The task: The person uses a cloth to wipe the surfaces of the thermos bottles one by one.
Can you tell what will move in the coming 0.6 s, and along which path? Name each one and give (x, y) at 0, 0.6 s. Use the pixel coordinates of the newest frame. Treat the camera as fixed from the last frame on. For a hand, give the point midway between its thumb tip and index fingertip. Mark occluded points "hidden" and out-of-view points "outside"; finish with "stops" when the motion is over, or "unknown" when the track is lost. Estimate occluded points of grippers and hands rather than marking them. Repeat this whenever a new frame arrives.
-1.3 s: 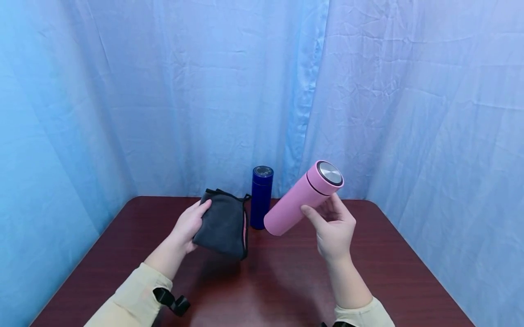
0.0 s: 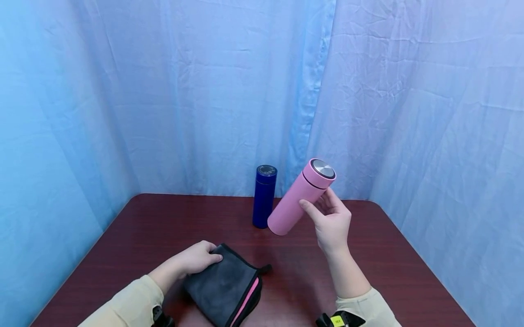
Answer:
left hand: (224, 259) (218, 245)

